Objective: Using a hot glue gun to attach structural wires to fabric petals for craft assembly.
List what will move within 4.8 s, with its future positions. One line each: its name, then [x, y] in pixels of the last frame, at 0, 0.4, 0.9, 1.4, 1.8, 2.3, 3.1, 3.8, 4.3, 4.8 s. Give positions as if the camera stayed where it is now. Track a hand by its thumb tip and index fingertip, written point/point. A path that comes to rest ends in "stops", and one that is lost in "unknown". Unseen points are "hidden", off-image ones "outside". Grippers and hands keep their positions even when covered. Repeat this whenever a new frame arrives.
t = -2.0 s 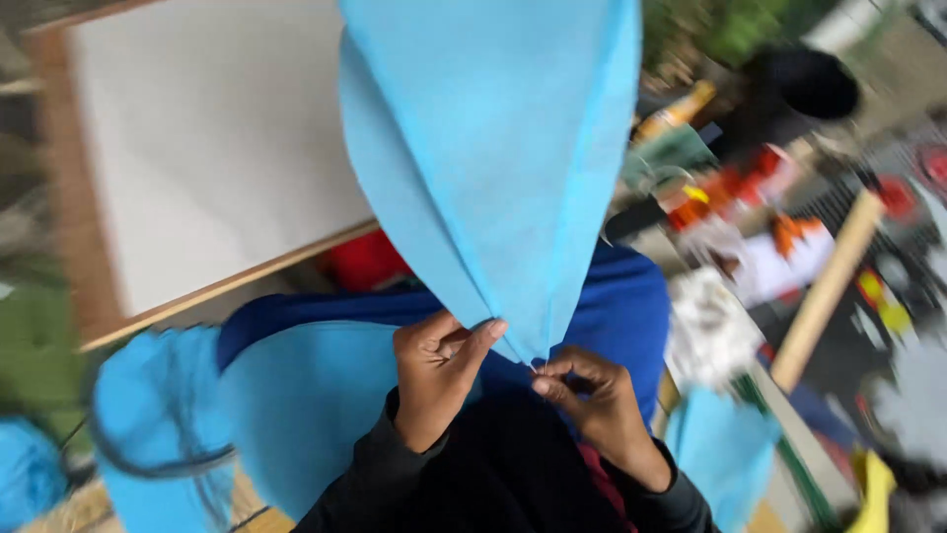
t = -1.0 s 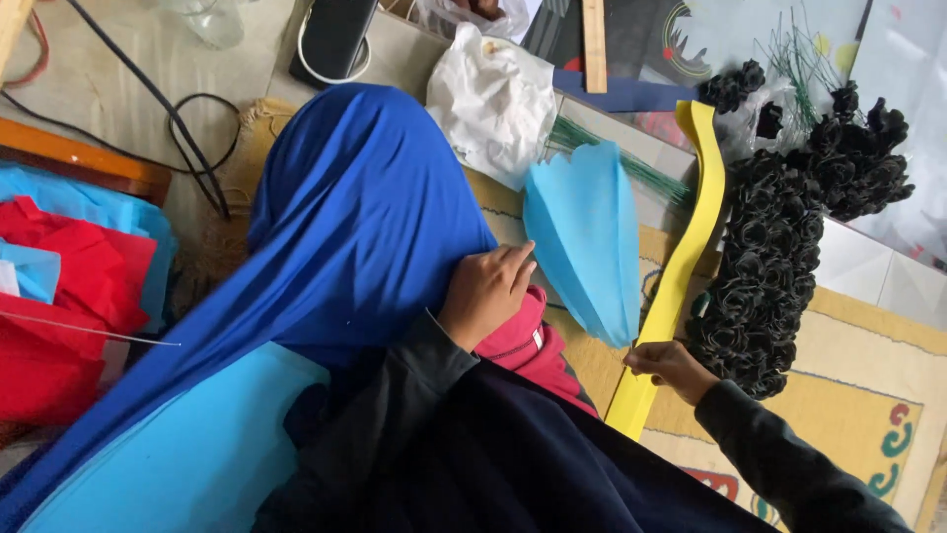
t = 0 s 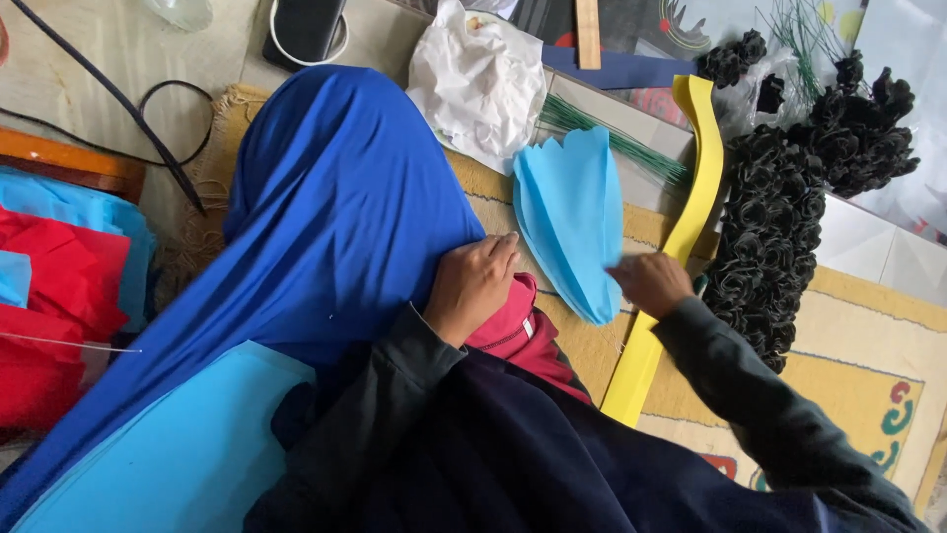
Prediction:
left hand: [516, 253]/[517, 238] [514, 255]/[514, 243] [513, 260]/[512, 247] [507, 260]/[510, 251] [507, 261]/[510, 251] [504, 262]/[509, 251] [507, 262]/[511, 250] [314, 483]/[315, 476] outside outside
right hand: [610, 268]/[620, 280] [522, 246]/[535, 195] [515, 247]/[531, 202] [529, 232]/[537, 226] [526, 231]/[540, 221] [527, 222]/[537, 220] [520, 239]/[536, 229] [504, 248]/[518, 265] [310, 427]/[312, 440] outside

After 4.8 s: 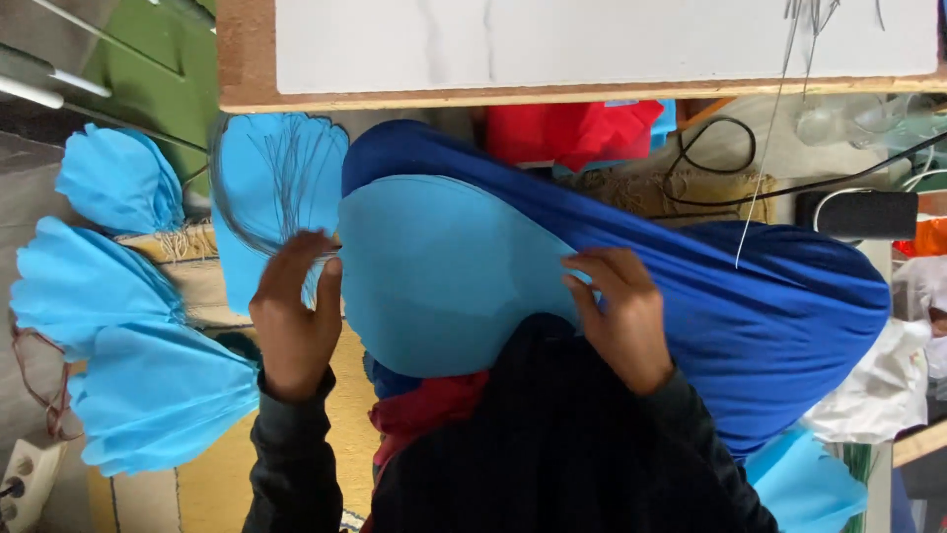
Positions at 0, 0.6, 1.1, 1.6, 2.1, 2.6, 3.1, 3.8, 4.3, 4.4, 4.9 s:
flat blue scalloped fabric petal: [451, 274] [433, 276] [431, 268] [429, 305] [349, 420] [319, 481] [332, 380] outside outside outside outside
left hand: [334, 254]/[332, 239] [338, 262]/[311, 237] [314, 256]/[300, 252] [270, 283]/[262, 262] [134, 497]/[136, 494] outside [144, 427]/[130, 417] outside outside outside [477, 17]/outside
right hand: [569, 272]/[567, 263] [523, 256]/[536, 242] [542, 252]/[547, 263] [548, 316]/[548, 302] [477, 445]/[460, 449] [498, 435]/[492, 428] [528, 370]/[532, 345] outside [542, 98]/outside [531, 106]/outside [910, 15]/[924, 0]

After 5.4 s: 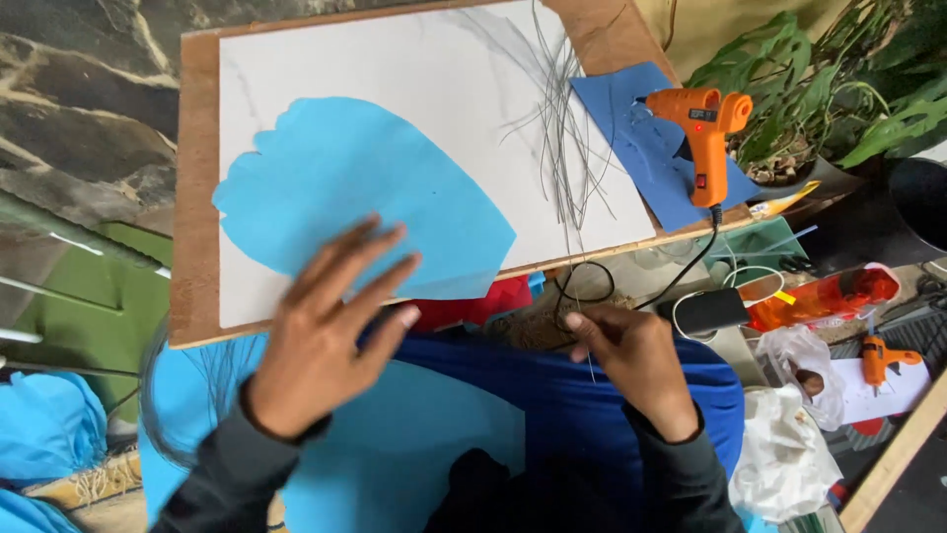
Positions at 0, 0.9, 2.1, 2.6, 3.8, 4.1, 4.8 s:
thin metal wire: [577, 296] [473, 299] [430, 282] [428, 267] [460, 248] [447, 237] [448, 257]
left hand: [411, 310]/[418, 260] [443, 257]/[465, 219] [355, 195]/[375, 155] [369, 199]/[386, 160] [472, 292]/[490, 271] [466, 298]/[481, 274] [419, 196]/[413, 168]
right hand: [572, 321]/[571, 320] [507, 444]/[505, 444] [482, 408]/[471, 384] [481, 384]/[464, 362] [506, 365]/[483, 351] [503, 371]/[480, 357] [489, 373]/[475, 352]

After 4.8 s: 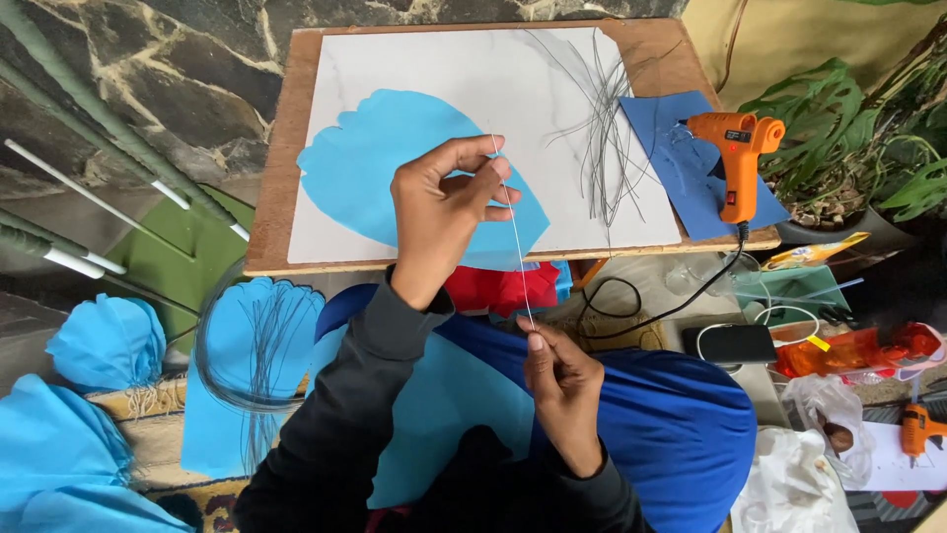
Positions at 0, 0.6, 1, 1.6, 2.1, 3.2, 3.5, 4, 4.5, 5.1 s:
flat blue scalloped fabric petal: [414, 170] [414, 170] [414, 170] [414, 170] [414, 170] [414, 170] [433, 181] [426, 189] [427, 185] [436, 174]
thin metal wire: [515, 230] [515, 216] [517, 194] [497, 159] [500, 157] [601, 242] [626, 264] [474, 162] [470, 176] [474, 169]
left hand: [504, 170]/[504, 148] [505, 166]/[506, 138] [523, 187]/[532, 180] [506, 164]/[519, 164] [506, 165]/[522, 163] [471, 173]/[475, 160] [449, 203]/[437, 167] [425, 157]/[425, 134] [432, 157]/[440, 127] [437, 142]/[443, 125]
right hand: [530, 342]/[520, 324] [535, 336]/[520, 320] [607, 298]/[552, 264] [546, 305]/[545, 299] [542, 310]/[541, 292] [605, 301]/[599, 300] [621, 294]/[627, 271] [524, 256]/[509, 222] [512, 256]/[498, 228] [509, 231]/[489, 208]

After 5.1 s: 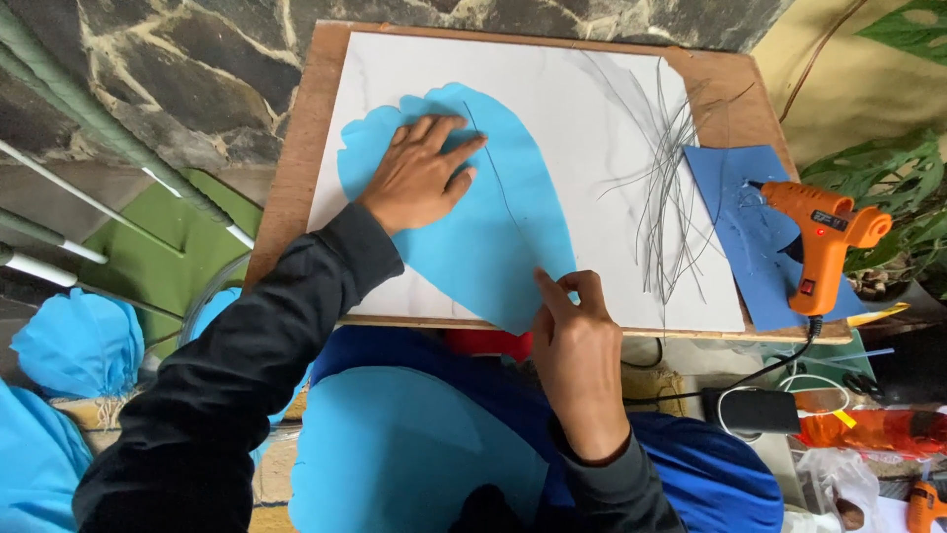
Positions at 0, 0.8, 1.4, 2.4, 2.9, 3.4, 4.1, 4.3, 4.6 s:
orange hot glue gun: [824, 232] [824, 232] [824, 232] [824, 232] [824, 232] [824, 232] [881, 225] [900, 240] [731, 236]
left hand: [470, 172]/[478, 148] [466, 167]/[475, 135] [468, 166]/[473, 137] [502, 203]/[473, 136] [506, 201]/[477, 136] [510, 199]/[480, 129] [513, 201]/[481, 132] [513, 202]/[482, 134] [512, 192]/[480, 136]
right hand: [555, 308]/[532, 275] [560, 311]/[552, 279] [579, 351]/[569, 317] [575, 355]/[568, 319] [582, 359]/[572, 323] [869, 317]/[926, 291] [844, 234]/[841, 223] [853, 249]/[848, 238] [695, 269]/[693, 248]

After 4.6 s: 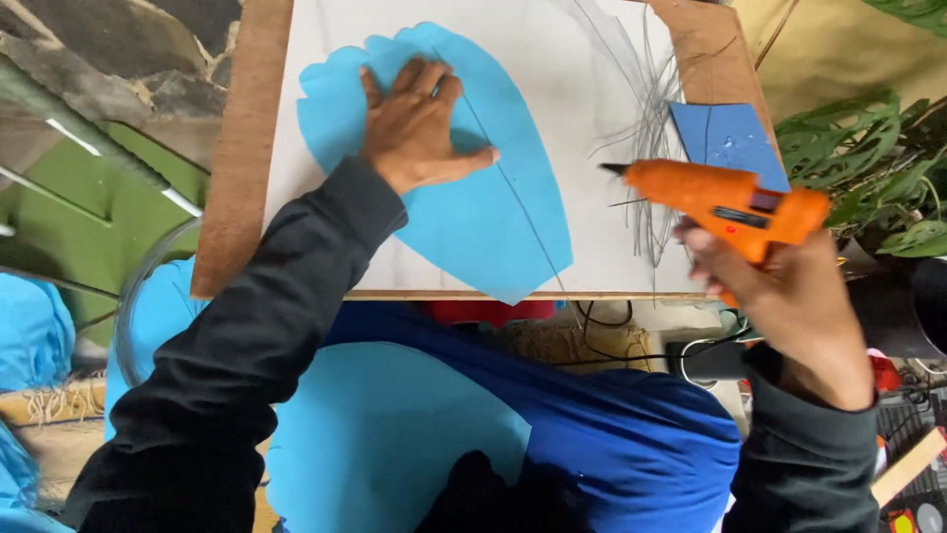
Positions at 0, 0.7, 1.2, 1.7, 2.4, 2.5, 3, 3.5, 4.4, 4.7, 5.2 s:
orange hot glue gun: [732, 212] [576, 165] [568, 156] [571, 162] [584, 173] [586, 174] [592, 181] [596, 184] [613, 212] [621, 224] [619, 222]
right hand: [693, 246]/[691, 223] [566, 198]/[597, 208] [561, 188]/[595, 203] [563, 192]/[606, 214] [576, 204]/[613, 217] [578, 207]/[607, 210] [583, 211]/[614, 216] [589, 216]/[628, 231] [607, 243]/[638, 243] [615, 257]/[653, 261] [612, 253]/[651, 259]

